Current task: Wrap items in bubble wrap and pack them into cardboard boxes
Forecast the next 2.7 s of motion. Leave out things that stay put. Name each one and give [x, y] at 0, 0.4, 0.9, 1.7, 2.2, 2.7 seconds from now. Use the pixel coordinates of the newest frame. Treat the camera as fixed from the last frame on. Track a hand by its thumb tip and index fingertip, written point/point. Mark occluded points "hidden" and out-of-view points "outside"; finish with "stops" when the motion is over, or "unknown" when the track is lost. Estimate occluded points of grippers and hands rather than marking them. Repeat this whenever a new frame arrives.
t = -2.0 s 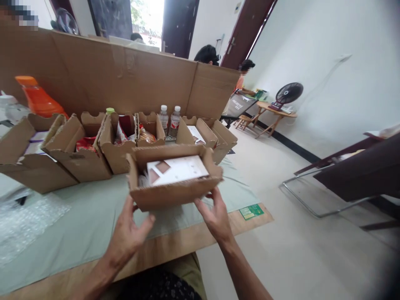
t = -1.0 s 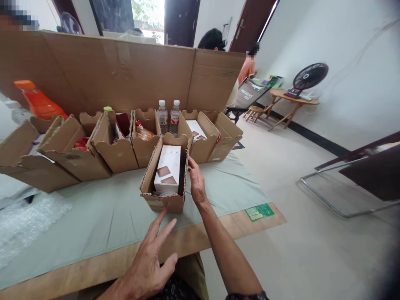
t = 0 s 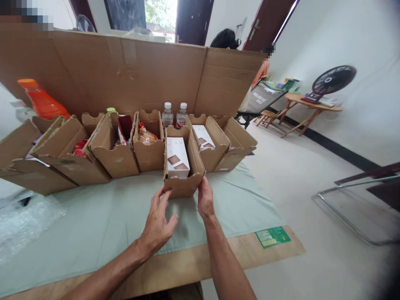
cardboard box with white carton: [182, 161] [179, 144] [181, 137] stops
cardboard box with cracker packet: [149, 139] [149, 139] [149, 139] [143, 141] [175, 224] [170, 194]
left hand: [172, 212]/[172, 192] [173, 183]/[172, 164] [117, 247]/[123, 231] [79, 271]/[89, 257] [107, 250]/[103, 219] [138, 218]/[129, 196]
right hand: [204, 179]/[194, 170] [200, 178]/[193, 176] [181, 184]/[181, 182] [149, 150]/[146, 147] [226, 269]/[215, 239] [202, 219]/[202, 197]

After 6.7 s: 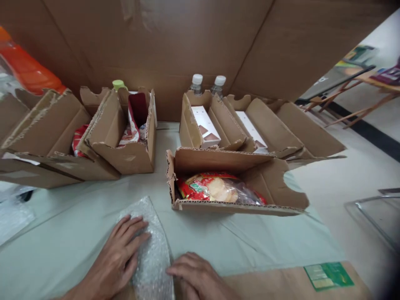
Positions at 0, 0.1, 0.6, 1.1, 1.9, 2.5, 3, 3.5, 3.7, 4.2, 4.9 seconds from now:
cardboard box with cracker packet: [231, 183] [231, 183] [231, 183] [231, 183] [231, 183] [231, 183] [221, 185] [226, 194] [224, 189] [210, 229] [139, 254]
bubble wrap sheet: [150, 248] [148, 247] [121, 259] [100, 285] [117, 269] [296, 278] [209, 176] [174, 135] stops
left hand: [133, 246]/[150, 233] [131, 253]/[146, 234] [126, 259]/[129, 232] [111, 297]/[119, 277] [113, 259]/[119, 241] [153, 251]/[154, 215] [177, 213]/[191, 212] [170, 220]/[152, 180] [186, 224]/[170, 177] [144, 285]/[131, 218] [110, 258]/[107, 220]
right hand: [184, 280]/[165, 273] [176, 279]/[161, 277] [156, 257]/[154, 249] [139, 277]/[127, 272] [140, 254]/[139, 241] [301, 246]/[297, 230] [177, 181]/[185, 189] [362, 224]/[349, 201] [258, 225]/[263, 197] [235, 277]/[245, 241] outside/[105, 292]

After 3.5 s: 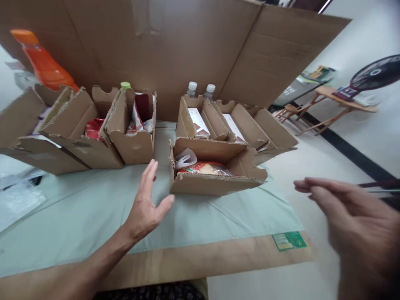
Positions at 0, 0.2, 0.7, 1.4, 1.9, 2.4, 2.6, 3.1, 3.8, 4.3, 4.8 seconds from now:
cardboard box with cracker packet: [214, 168] [213, 170] [202, 187] [154, 206] [152, 203] [208, 208] [188, 179] [187, 172] [175, 147] [172, 135] [172, 134]
left hand: [172, 191]/[159, 160] [184, 196]/[171, 162] [156, 229]/[144, 187] [126, 220]/[121, 195] [118, 226]/[107, 197] [150, 220]/[145, 191] [152, 179]/[147, 153] [176, 207]/[166, 181] [159, 184]/[153, 164] [163, 169]/[159, 154] [160, 165]/[160, 157]
right hand: [292, 181]/[288, 169] [237, 194]/[242, 177] [219, 222]/[227, 202] [163, 218]/[144, 205] [218, 219]/[202, 198] [210, 232]/[215, 210] [195, 227]/[210, 203] [202, 205]/[205, 190] [182, 174]/[187, 172] [216, 146]/[217, 134] [215, 149]/[216, 153]

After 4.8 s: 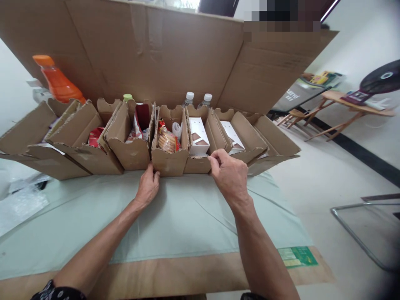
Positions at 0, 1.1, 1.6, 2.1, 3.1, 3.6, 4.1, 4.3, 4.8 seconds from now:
cardboard box with cracker packet: [170, 142] [168, 124] stops
cardboard box with red-white pouch: [131, 137] [124, 137] [109, 196] [127, 194] [187, 179] [184, 175] stops
bubble wrap sheet: [22, 210] [22, 210] [22, 210] [22, 210] [22, 210] [22, 210] [67, 206] [125, 239] [160, 252]
right hand: [210, 156]/[211, 161] [134, 141]/[133, 142] [146, 225]/[146, 231] [174, 224]/[171, 230] [199, 203]/[202, 191] unknown

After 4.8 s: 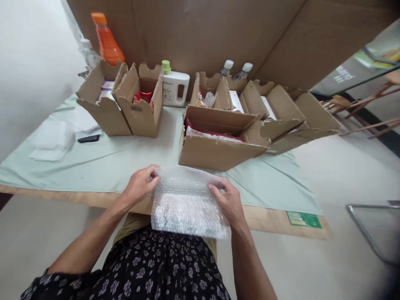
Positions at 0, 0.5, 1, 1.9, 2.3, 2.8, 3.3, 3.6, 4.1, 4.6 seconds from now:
bubble wrap sheet: [188, 202] [183, 199] [186, 199] [177, 195] [171, 199] [175, 194] [171, 192] [140, 190] [146, 180] [143, 177]
left hand: [156, 178]/[160, 172] [179, 208]/[182, 184] [177, 207]/[181, 184] [150, 229]/[164, 209] [140, 217]/[154, 206] [149, 188]/[150, 179] [148, 189]/[145, 178] [135, 202]/[118, 185] [130, 207]/[118, 190] [133, 199]/[140, 191]
right hand: [212, 185]/[210, 181] [184, 194]/[184, 177] [220, 207]/[221, 190] [200, 223]/[197, 205] [198, 225]/[185, 214] [201, 193]/[203, 187] [197, 191]/[196, 186] [158, 162]/[148, 153] [154, 207]/[145, 204] [155, 199]/[149, 196]

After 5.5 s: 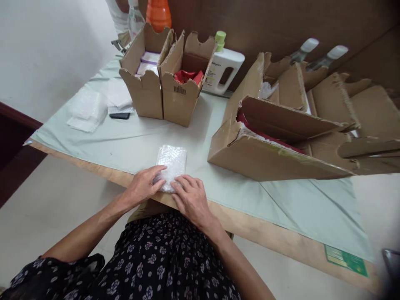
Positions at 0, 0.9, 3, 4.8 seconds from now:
cardboard box with red-white pouch: [278, 143] [278, 143] [273, 148] [229, 138]
bubble wrap sheet: [170, 167] [172, 167] [234, 136] [234, 136]
left hand: [163, 178]/[168, 168] [154, 177]/[151, 166] [242, 164]/[232, 131] unknown
right hand: [174, 193]/[168, 185] [180, 175]/[176, 168] [317, 181]/[316, 169] [223, 181]/[231, 168]

